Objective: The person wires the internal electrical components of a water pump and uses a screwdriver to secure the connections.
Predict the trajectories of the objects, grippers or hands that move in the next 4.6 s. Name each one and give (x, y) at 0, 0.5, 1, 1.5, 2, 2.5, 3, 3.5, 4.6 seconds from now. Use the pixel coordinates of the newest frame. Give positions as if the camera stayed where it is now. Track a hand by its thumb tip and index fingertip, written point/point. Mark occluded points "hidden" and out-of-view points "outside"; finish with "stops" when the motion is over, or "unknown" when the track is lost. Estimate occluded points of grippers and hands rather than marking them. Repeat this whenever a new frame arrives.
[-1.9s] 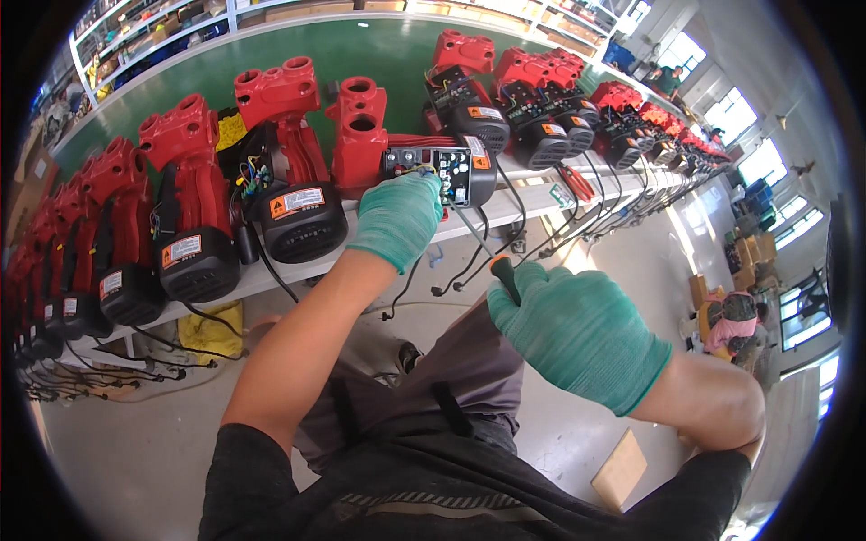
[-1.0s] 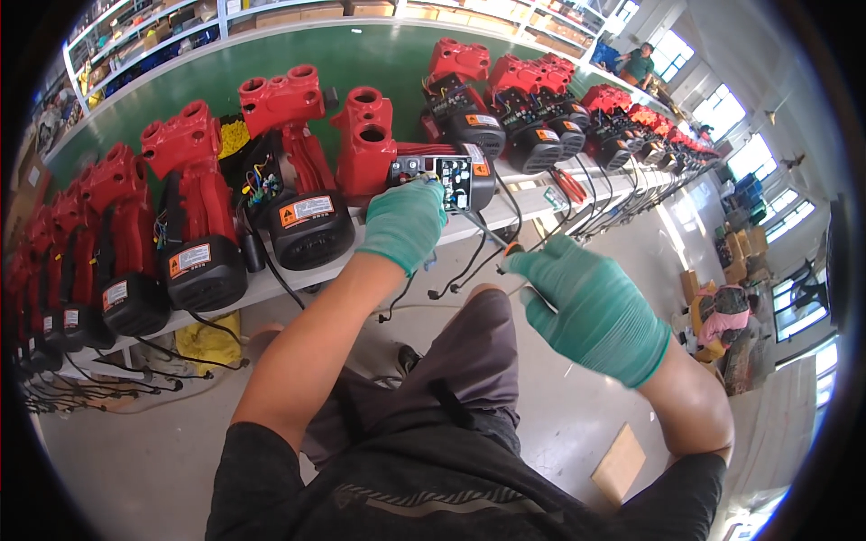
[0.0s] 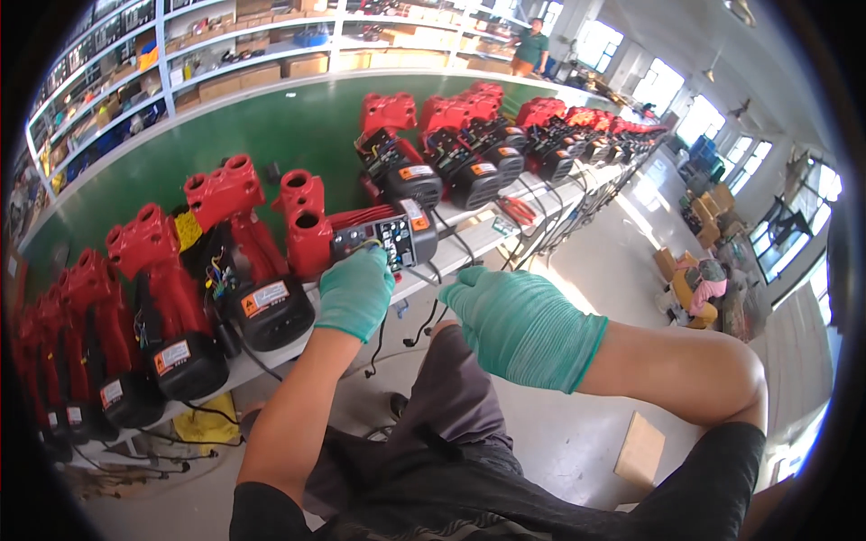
orange and black screwdriver: (436, 285) (442, 292) (441, 292) (435, 291) (437, 291) (486, 303) (509, 306) (455, 340) (486, 309)
right hand: (486, 331)/(473, 304) (477, 356)/(463, 343) (468, 340)/(460, 338) (461, 330)/(454, 335) (460, 329)/(458, 333) (511, 338)/(500, 339) (517, 335)/(515, 285) (449, 359)/(437, 337) (513, 334)/(501, 310)

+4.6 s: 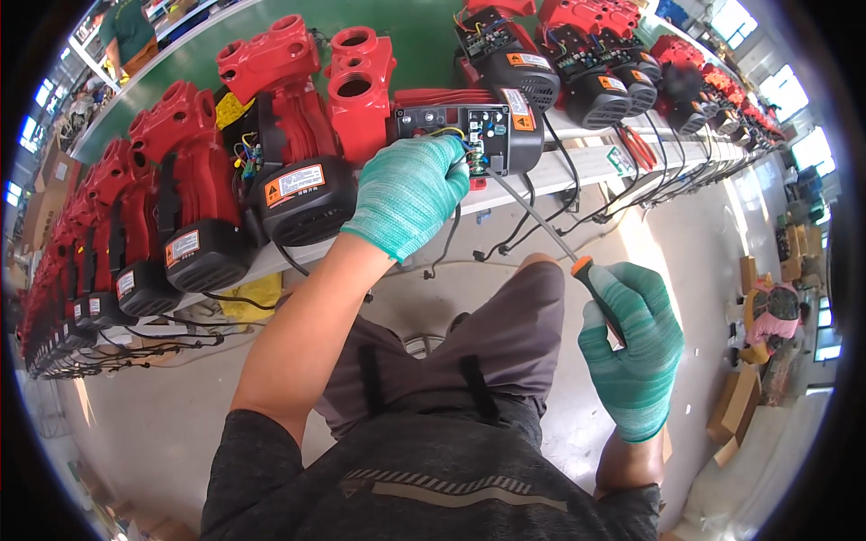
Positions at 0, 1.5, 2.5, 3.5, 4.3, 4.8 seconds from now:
orange and black screwdriver: (579, 265) (533, 238) (586, 271) (582, 153) (575, 144) (575, 144)
bundle of pump wires: (453, 137) (446, 143) (435, 146) (432, 156) stops
left hand: (457, 171)/(451, 164) (450, 171)/(443, 172) (438, 186)/(434, 167) (387, 253)/(380, 223) (411, 210)/(399, 177) (393, 210)/(408, 164)
right hand: (599, 309)/(597, 275) (509, 333)/(511, 321) (590, 328)/(613, 251) (582, 159)/(577, 154) (486, 221)/(492, 184) (424, 196)/(439, 183)

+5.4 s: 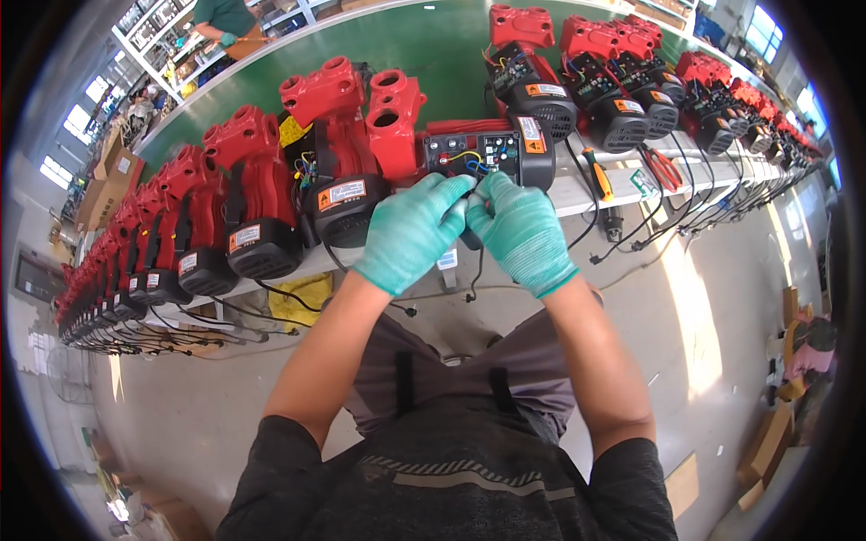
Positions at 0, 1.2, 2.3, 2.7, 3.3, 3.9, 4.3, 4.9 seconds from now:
bundle of pump wires: (471, 184) (483, 185) (477, 190) stops
left hand: (457, 202)/(464, 179) (467, 191)/(464, 187) (470, 204)/(474, 184) (481, 211)/(483, 194) (477, 206)/(481, 199) stops
right hand: (474, 200)/(486, 199) (511, 212)/(505, 197) (489, 202)/(491, 197) (490, 202)/(494, 195) (505, 206)/(497, 182) (500, 196)/(491, 210) (512, 206)/(497, 193) (502, 207)/(496, 188)

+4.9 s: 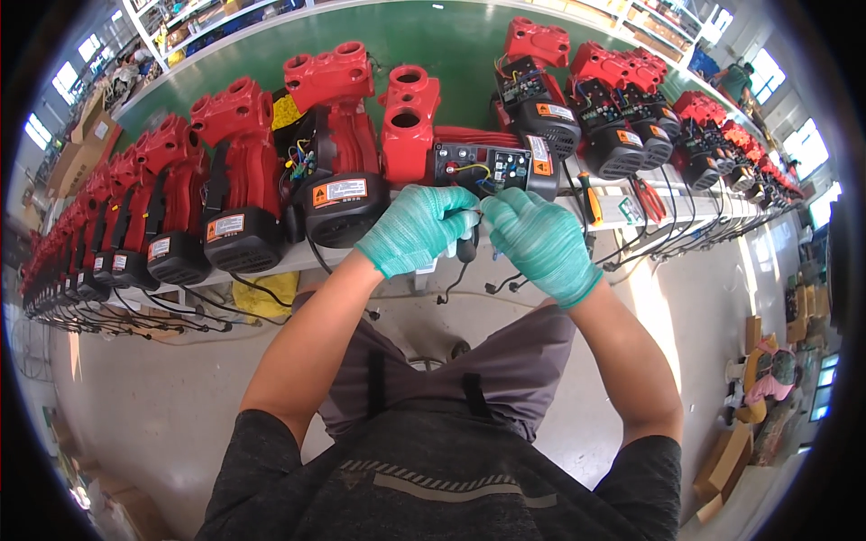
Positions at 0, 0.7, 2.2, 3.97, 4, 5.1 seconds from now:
left hand: (472, 220)/(479, 212) (472, 221)/(478, 216) (473, 214)/(472, 207) (486, 256)/(488, 229) (487, 255)/(488, 229) (476, 226)/(477, 215)
right hand: (502, 222)/(499, 203) (506, 225)/(490, 209) (501, 218)/(497, 209) (436, 105)/(429, 101) (436, 101)/(430, 97) (400, 77)/(403, 75)

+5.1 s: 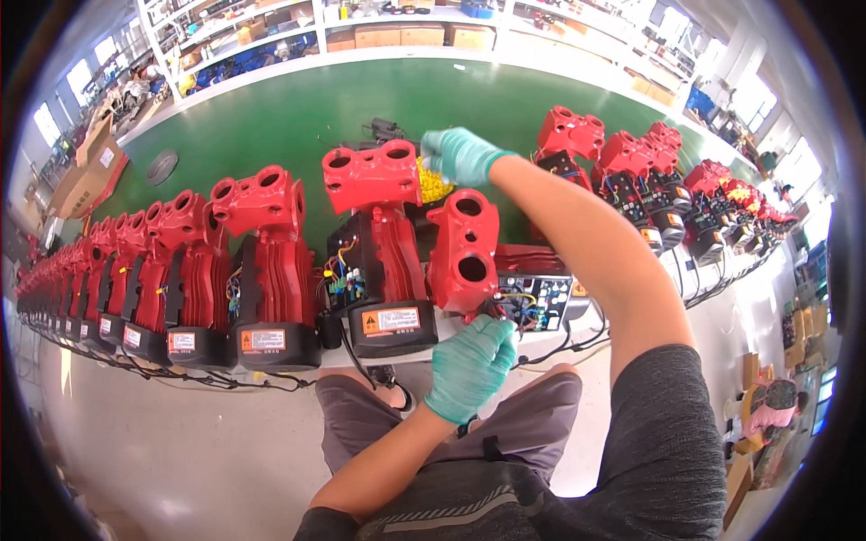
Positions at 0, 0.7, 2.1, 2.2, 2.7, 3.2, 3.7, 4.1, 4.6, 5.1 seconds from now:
yellow wire cap: hidden (545, 323) (521, 328) (521, 328) (520, 328) (520, 329) (522, 330) (520, 330) (518, 331) hidden
right hand: (428, 162)/(431, 158) (544, 329)/(546, 314) (517, 334)/(523, 319) (514, 325)/(520, 322) (516, 329)/(521, 319) (518, 333)/(521, 318) (524, 332)/(525, 320) (514, 326)/(522, 328) (519, 332)/(525, 313) (513, 321)/(516, 328)

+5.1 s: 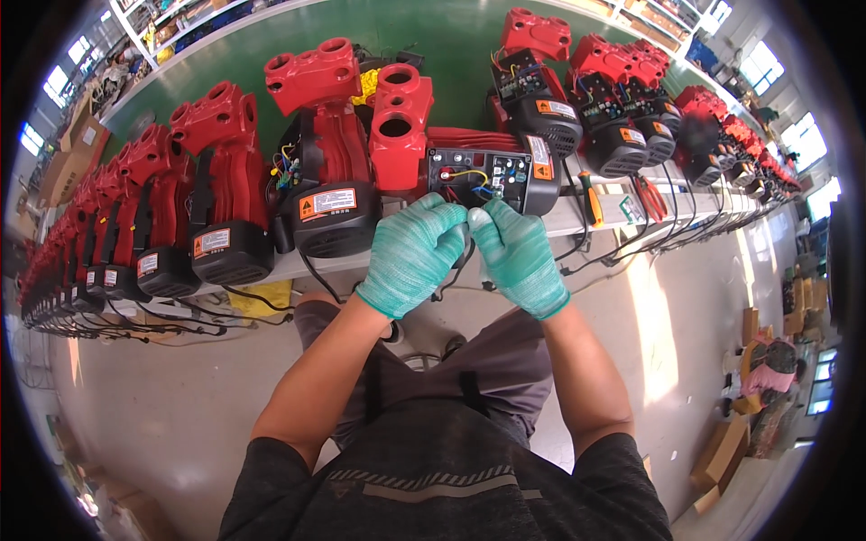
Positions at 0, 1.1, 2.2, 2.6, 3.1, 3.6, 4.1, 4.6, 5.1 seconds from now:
red and black water pump: (456, 151) (456, 151) (456, 151) (456, 151) (456, 151) (453, 161) (446, 139) (436, 132) (430, 130)
yellow wire cap: hidden hidden hidden (461, 219) (417, 212) (417, 212) hidden hidden hidden
bundle of pump wires: (465, 202) (470, 198) (478, 199) (476, 199) (410, 142) stops
left hand: (458, 228)/(463, 218) (451, 228)/(461, 216) (449, 225)/(456, 211) (451, 226)/(454, 211) (410, 242)/(410, 195) (411, 167)/(372, 88) (405, 95)/(421, 41) (405, 73)/(438, 30) (403, 81)/(393, 33)
right hand: (472, 214)/(479, 225) (467, 217)/(467, 229) (465, 221)/(469, 219) (477, 213)/(471, 227) (572, 199)/(565, 200) (524, 171)/(541, 137) (456, 235)/(514, 171) (421, 229)/(483, 159) (417, 229)/(472, 159)

